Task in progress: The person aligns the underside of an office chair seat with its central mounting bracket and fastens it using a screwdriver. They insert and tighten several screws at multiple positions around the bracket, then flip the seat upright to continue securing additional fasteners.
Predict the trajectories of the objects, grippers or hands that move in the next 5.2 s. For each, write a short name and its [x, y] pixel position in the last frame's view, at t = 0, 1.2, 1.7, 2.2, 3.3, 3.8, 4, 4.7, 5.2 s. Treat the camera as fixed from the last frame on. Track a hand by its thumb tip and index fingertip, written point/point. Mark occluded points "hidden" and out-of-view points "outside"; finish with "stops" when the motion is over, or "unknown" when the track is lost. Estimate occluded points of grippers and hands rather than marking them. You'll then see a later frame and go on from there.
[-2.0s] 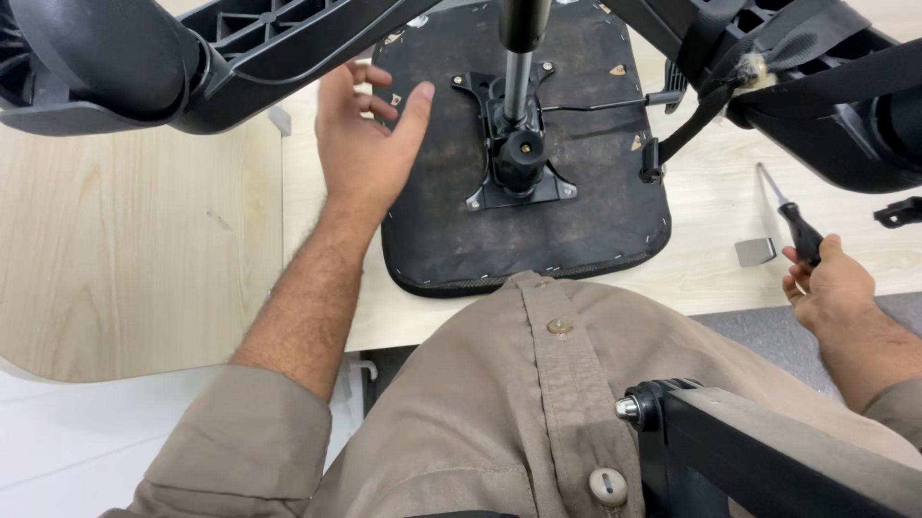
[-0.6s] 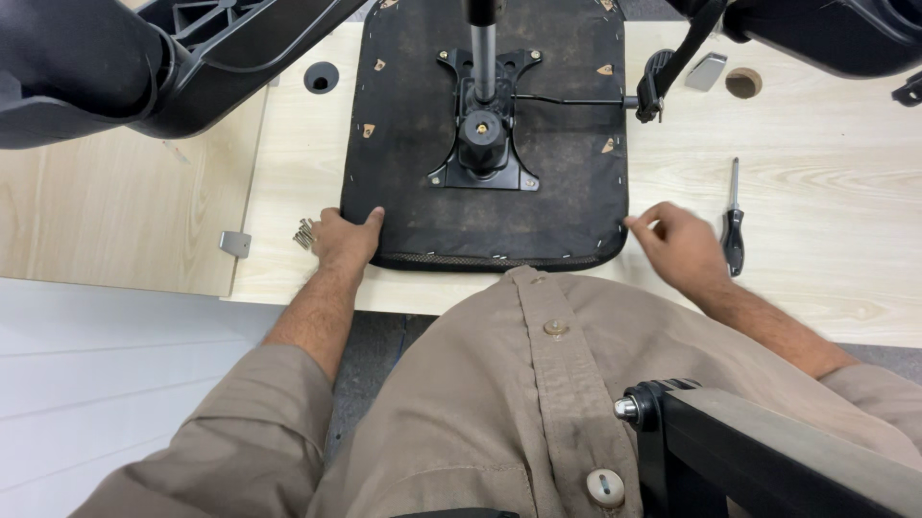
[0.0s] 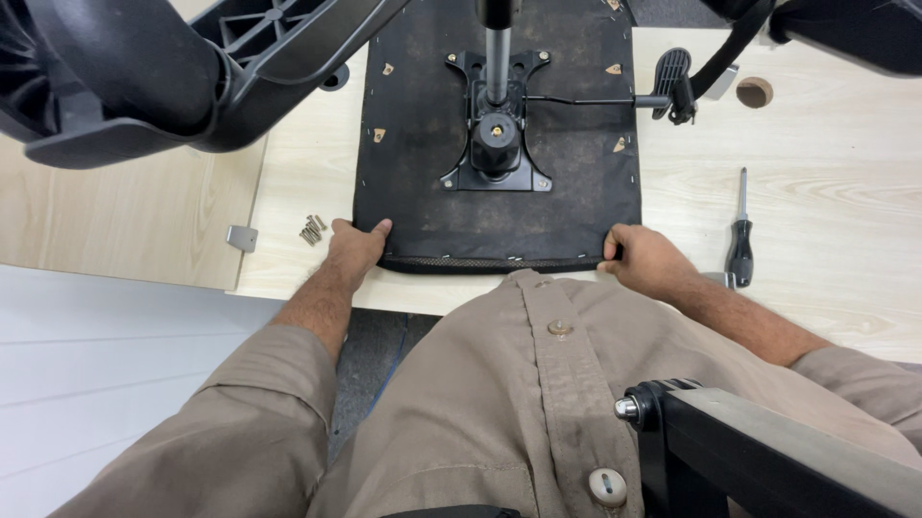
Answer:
black office chair seat with wheeled base: [497, 121] [529, 123] [524, 129] [535, 125] [527, 122] [534, 115] [534, 112] [528, 125] [531, 131]
left hand: [387, 225]/[348, 230] [414, 215]/[403, 224] [478, 248]/[477, 261] [432, 179]/[433, 203] [452, 220]/[421, 233] [404, 175]/[352, 158] [403, 172]/[358, 156] [412, 209]/[359, 195] [404, 219]/[350, 215]
right hand: [599, 269]/[615, 262] [576, 252]/[595, 260] [623, 229]/[633, 229] [589, 255]/[610, 255] [647, 228]/[686, 202] [609, 280]/[609, 248] [609, 279]/[609, 247] [649, 281]/[627, 231] [667, 256]/[674, 234]

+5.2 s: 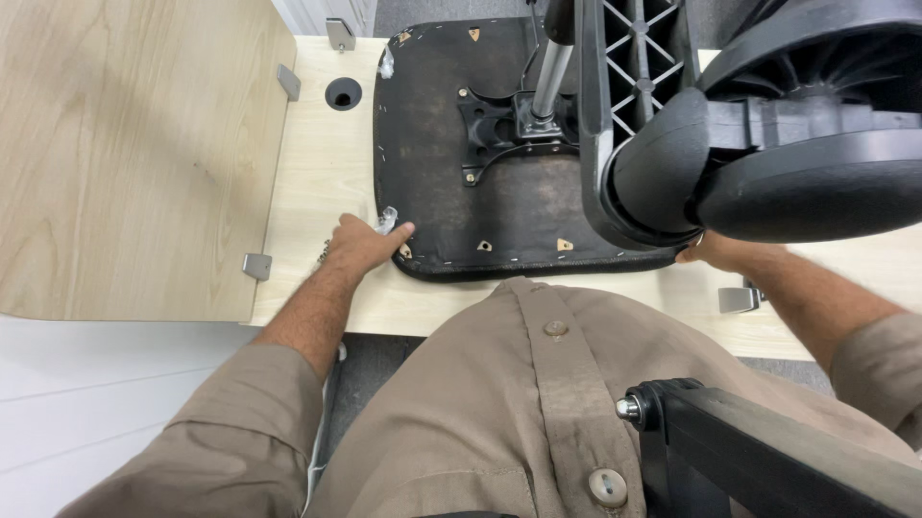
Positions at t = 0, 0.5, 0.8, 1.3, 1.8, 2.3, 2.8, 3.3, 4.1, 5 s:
black-handled screwdriver: [773, 226] [773, 226] [773, 226] [773, 226] [773, 226] [773, 226] [773, 226] [810, 230] [610, 182] [596, 181]
left hand: [409, 232]/[354, 229] [416, 233]/[396, 242] [434, 249]/[412, 258] [476, 287]/[461, 309] [503, 301]/[496, 317] [532, 303]/[526, 313] [520, 256]/[504, 266] [517, 250]/[516, 212] stops
right hand: [673, 261]/[678, 239] [600, 258]/[613, 281] [610, 253]/[623, 269] [643, 230]/[652, 239] [640, 215]/[680, 201] [623, 215]/[679, 182] [731, 258]/[790, 246] [753, 245]/[774, 233] [614, 172]/[625, 136] [593, 180]/[600, 145]

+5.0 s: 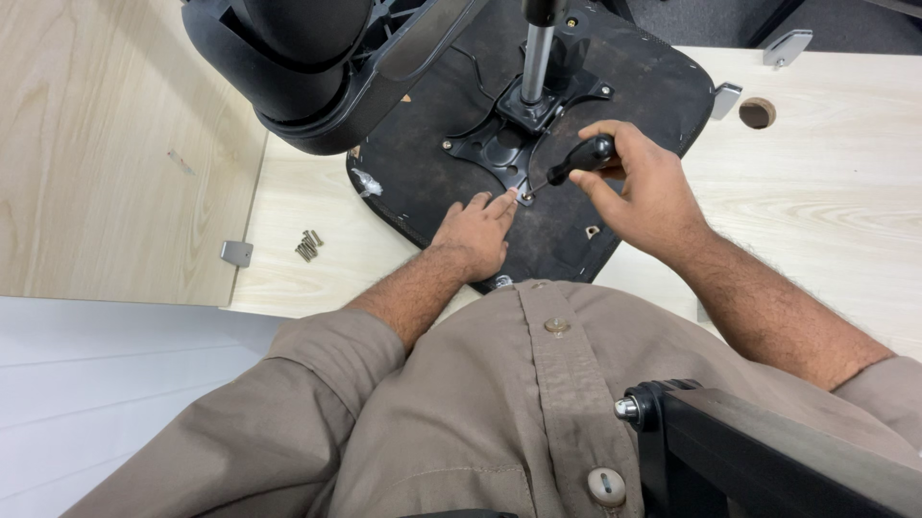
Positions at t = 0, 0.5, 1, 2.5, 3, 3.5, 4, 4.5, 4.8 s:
black-handled screwdriver: [568, 167] [567, 168] [548, 160] [530, 160] [532, 157] [527, 159] [522, 160] [526, 158] [530, 152]
left hand: [503, 245]/[510, 203] [504, 246]/[511, 204] [567, 131]/[542, 131] [555, 128]/[524, 75] [561, 111]/[527, 96] [553, 113]/[519, 87] [554, 114]/[524, 79] [555, 110]/[518, 83] [549, 108]/[516, 80]
right hand: [578, 175]/[587, 140] [575, 176]/[584, 140] [522, 159]/[565, 137] [535, 146]/[522, 114] [535, 152]/[539, 113] [533, 146]/[547, 103] [523, 147]/[548, 113] [526, 147]/[547, 112] [539, 135]/[538, 105]

